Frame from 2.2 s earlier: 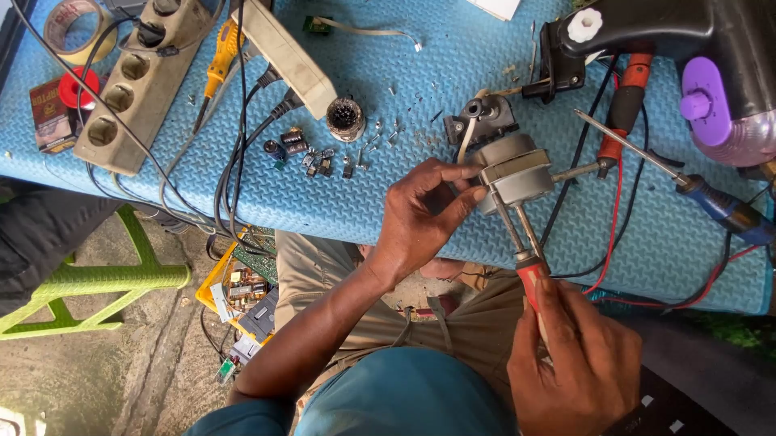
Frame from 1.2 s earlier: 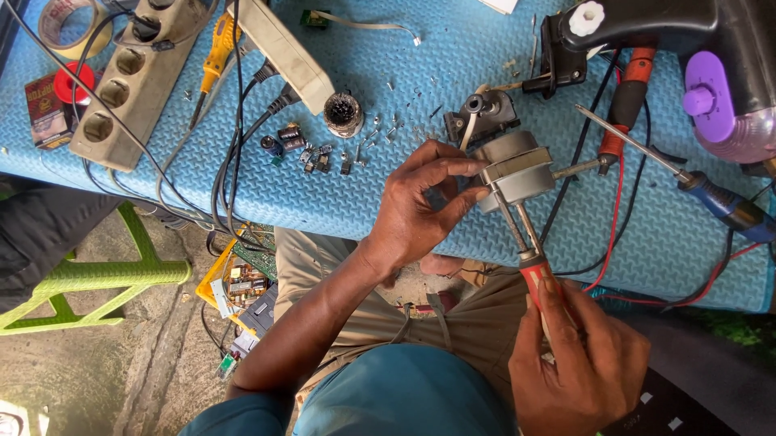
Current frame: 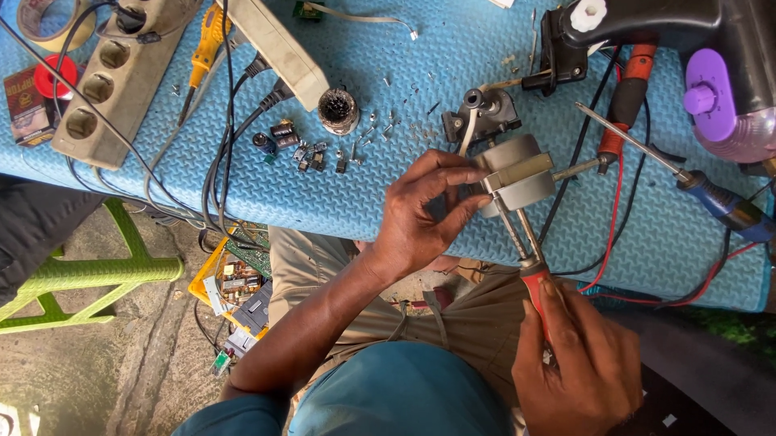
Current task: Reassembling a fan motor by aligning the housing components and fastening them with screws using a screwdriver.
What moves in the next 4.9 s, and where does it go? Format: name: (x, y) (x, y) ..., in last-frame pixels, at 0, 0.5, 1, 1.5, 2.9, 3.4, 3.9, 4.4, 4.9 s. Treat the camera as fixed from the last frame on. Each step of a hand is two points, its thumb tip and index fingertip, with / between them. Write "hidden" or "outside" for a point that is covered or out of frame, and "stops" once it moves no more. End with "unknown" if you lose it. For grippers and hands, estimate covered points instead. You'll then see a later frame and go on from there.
small silver screw: (495, 194) (488, 182) (492, 179) (490, 180) stops
left hand: (483, 200)/(483, 177) (445, 190)/(443, 169) (332, 149)/(342, 143) (341, 150)/(345, 142) (479, 170)/(484, 157) (472, 180)/(478, 162) (473, 182)/(478, 170) stops
right hand: (538, 291)/(545, 285) (533, 284)/(548, 278) (531, 292)/(556, 276) (530, 284)/(552, 277) (531, 282)/(551, 275) (538, 300)/(549, 281) (525, 320)/(551, 301) (536, 335)/(568, 323) (542, 343)/(569, 330)

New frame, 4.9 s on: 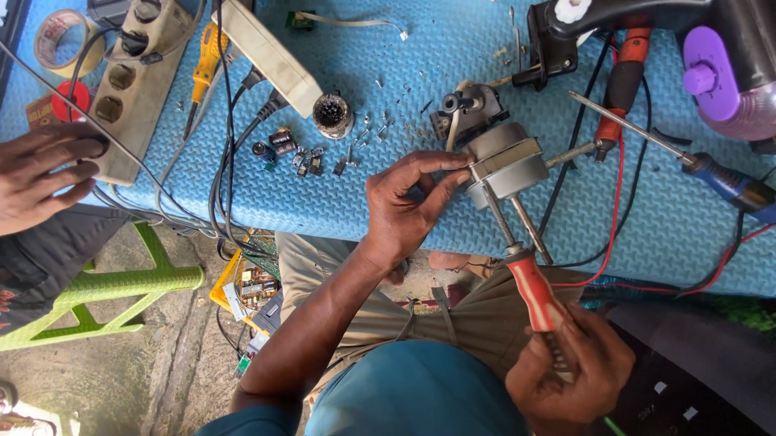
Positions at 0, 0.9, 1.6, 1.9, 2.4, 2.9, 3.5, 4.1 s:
left hand: (464, 176)/(462, 166) (460, 177)/(460, 165) (460, 179)/(458, 168) (461, 179)/(458, 166) (462, 179)/(459, 167) (460, 179)/(459, 168) (455, 174)/(470, 167) (440, 192)/(448, 169)
right hand: (542, 337)/(569, 323) (538, 329)/(580, 326) (529, 339)/(580, 332) (532, 348)/(604, 320) (535, 332)/(582, 333) (565, 340)/(598, 315) (517, 311)/(572, 304) (531, 316)/(558, 309)

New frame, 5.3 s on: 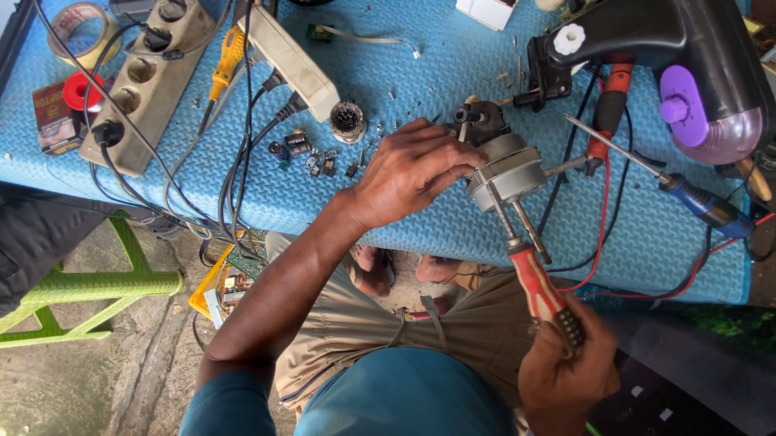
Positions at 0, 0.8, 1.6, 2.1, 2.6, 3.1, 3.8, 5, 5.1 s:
right hand: (549, 328)/(573, 300) (537, 318)/(574, 309) (535, 325)/(585, 322) (528, 310)/(565, 299) (539, 311)/(569, 290) (516, 299)/(539, 274) (525, 307)/(542, 289) (523, 292)/(536, 273) (539, 289)/(539, 276)

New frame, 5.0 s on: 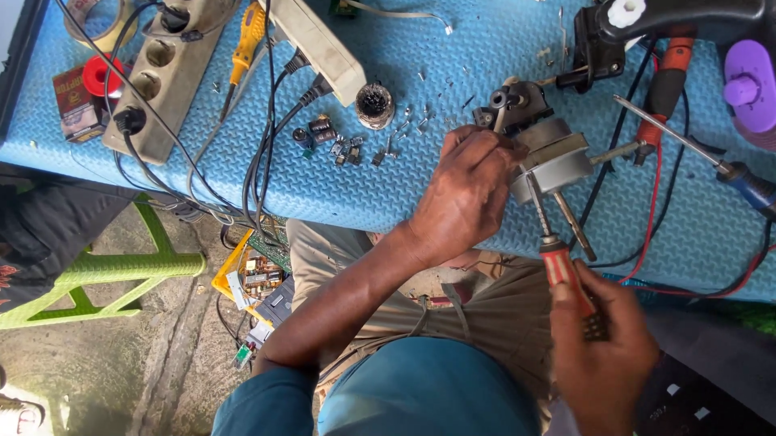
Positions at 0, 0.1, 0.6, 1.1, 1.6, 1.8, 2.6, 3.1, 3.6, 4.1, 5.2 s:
screwdriver with stars-and-stripes handle: (557, 260) (566, 264) (563, 272) (565, 284) (557, 302) (549, 305) (544, 306) (544, 316) (550, 316) (543, 316) (601, 319)
small silver screw: hidden hidden hidden hidden hidden hidden hidden hidden (433, 183) (473, 223) (530, 204)
left hand: (506, 164)/(520, 160) (513, 171)/(527, 162) (468, 169)/(478, 148) (383, 161)/(389, 152) (382, 163)/(393, 157) (377, 152)/(392, 148) (390, 154)/(396, 150) (365, 144)/(387, 109) (430, 196)/(438, 177) (472, 229)/(478, 225) (543, 250)/(553, 214)
right hand: (565, 290)/(580, 270) (583, 287)/(582, 273) (584, 296)/(576, 275) (582, 314)/(584, 293) (571, 334)/(574, 306) (564, 339)/(568, 310) (557, 339)/(567, 314) (557, 347)/(562, 318) (554, 345)/(571, 325) (550, 344)/(575, 334) (596, 334)/(631, 330)

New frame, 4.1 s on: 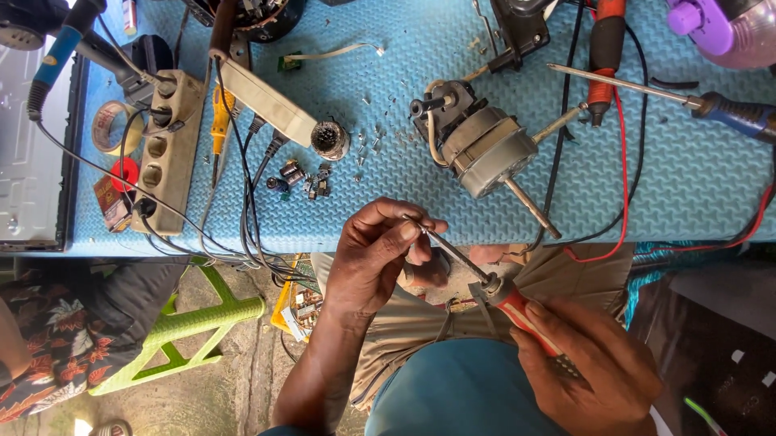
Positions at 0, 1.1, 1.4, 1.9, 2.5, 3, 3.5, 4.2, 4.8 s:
screwdriver with stars-and-stripes handle: (506, 297) (573, 289) (604, 236) (598, 224) (592, 209) (578, 211) (575, 207) (587, 210) (591, 211)
small silver screw: (413, 222) (476, 189) (535, 143) (532, 137) (533, 135) (516, 134) (518, 132) (530, 132) (524, 133)
left hand: (412, 228)/(419, 222) (473, 233)/(483, 197) (479, 190)/(475, 157) (519, 181)/(517, 120) (521, 184)/(530, 126) (333, 132)/(348, 123) (358, 135)/(352, 142) (491, 113)/(497, 107) (499, 116)/(507, 120)
right hand: (520, 324)/(537, 310) (574, 305)/(602, 295) (611, 262)/(630, 248) (604, 243)/(618, 232) (597, 225)/(597, 208) (587, 232)/(597, 213) (579, 231)/(593, 213) (591, 233)/(598, 213) (596, 238)/(601, 215)

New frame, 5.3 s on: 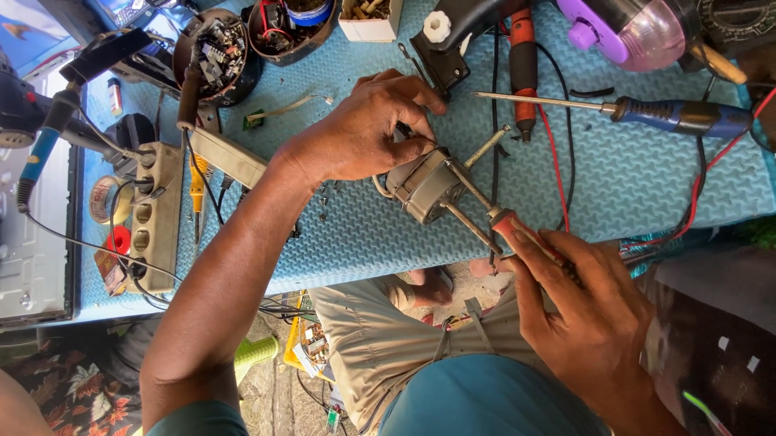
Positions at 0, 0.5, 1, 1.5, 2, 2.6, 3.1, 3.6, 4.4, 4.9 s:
left hand: (430, 149)/(436, 151) (435, 158)/(430, 158) (433, 160)/(432, 154) (433, 148)/(428, 157) (438, 149)/(430, 151) (436, 147)/(432, 153) (432, 147)/(429, 150) (431, 150)/(431, 156) (429, 149)/(432, 134) (439, 153)/(431, 156)
right hand: (520, 247)/(509, 228) (527, 254)/(529, 245) (543, 282)/(567, 256) (543, 286)/(579, 269) (571, 278)/(577, 250) (544, 292)/(587, 274) (554, 297)/(586, 251) (531, 301)/(576, 277) (551, 283)/(577, 250) (549, 284)/(577, 254)

